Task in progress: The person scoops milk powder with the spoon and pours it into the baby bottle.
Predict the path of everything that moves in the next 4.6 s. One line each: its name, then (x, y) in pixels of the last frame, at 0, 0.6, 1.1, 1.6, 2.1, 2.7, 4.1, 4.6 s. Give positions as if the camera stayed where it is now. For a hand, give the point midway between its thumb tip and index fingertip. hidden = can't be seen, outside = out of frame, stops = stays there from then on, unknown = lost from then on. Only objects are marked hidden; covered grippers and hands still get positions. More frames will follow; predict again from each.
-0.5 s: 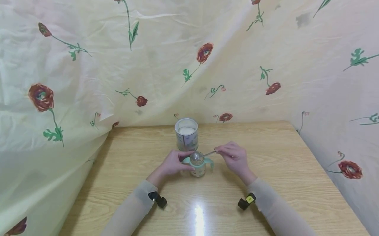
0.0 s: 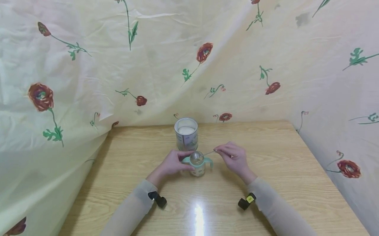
metal measuring spoon: (205, 154) (205, 154) (205, 154) (205, 154) (205, 154) (205, 153) (204, 132) (198, 125)
left hand: (201, 160) (201, 160) (201, 160) (201, 160) (201, 160) (201, 160) (181, 138) (184, 131)
right hand: (222, 151) (222, 152) (222, 151) (223, 151) (223, 151) (223, 148) (222, 129) (215, 122)

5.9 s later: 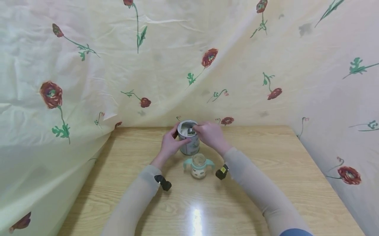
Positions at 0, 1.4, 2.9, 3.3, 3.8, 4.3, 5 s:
metal measuring spoon: (191, 130) (194, 129) (199, 127) stops
right hand: (200, 130) (205, 125) (216, 125) stops

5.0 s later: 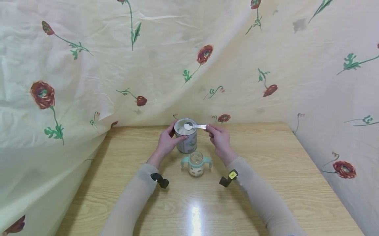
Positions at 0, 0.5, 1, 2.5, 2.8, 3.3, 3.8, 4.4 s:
metal measuring spoon: (197, 127) (199, 128) (201, 132) (203, 150) (204, 151) (204, 153) stops
left hand: (187, 128) (184, 128) (181, 133) (197, 157) (198, 159) stops
right hand: (213, 125) (215, 128) (219, 133) (221, 146) (221, 146) (221, 149) stops

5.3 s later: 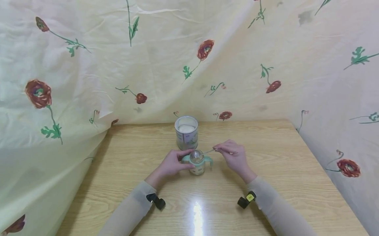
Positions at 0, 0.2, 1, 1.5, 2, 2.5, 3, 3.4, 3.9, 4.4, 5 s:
metal measuring spoon: (205, 153) (205, 153) (205, 152) (205, 152) (204, 153) (206, 153) (207, 147) (207, 139) (204, 128) (197, 124) (192, 126)
left hand: (201, 158) (201, 158) (201, 158) (201, 158) (200, 159) (200, 160) (191, 154) (182, 147) (181, 138) (184, 133) (186, 129)
right hand: (223, 149) (223, 150) (223, 150) (223, 150) (223, 150) (224, 148) (225, 142) (225, 136) (221, 126) (213, 120) (203, 122)

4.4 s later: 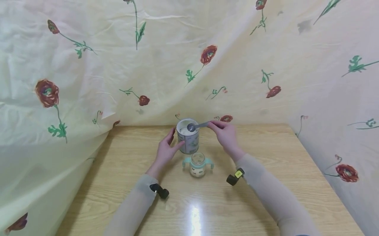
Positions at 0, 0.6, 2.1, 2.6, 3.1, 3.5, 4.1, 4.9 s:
metal measuring spoon: (199, 126) (194, 127) (189, 131) (189, 131) (190, 131) (192, 130) (199, 127) (200, 127)
right hand: (214, 122) (204, 124) (195, 130) (196, 129) (197, 129) (204, 126) (215, 124) (218, 125)

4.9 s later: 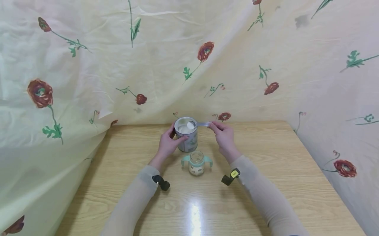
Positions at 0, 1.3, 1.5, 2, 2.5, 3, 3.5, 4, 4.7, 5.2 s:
metal measuring spoon: (198, 125) (198, 124) (198, 125) (199, 125) (203, 126) (206, 136) (205, 145) (205, 148) (205, 152) (205, 152)
left hand: (188, 128) (188, 128) (188, 128) (187, 129) (181, 136) (183, 140) (190, 147) (198, 155) (201, 159) (202, 159)
right hand: (216, 122) (215, 123) (215, 123) (216, 124) (222, 127) (225, 135) (223, 140) (222, 143) (222, 146) (222, 148)

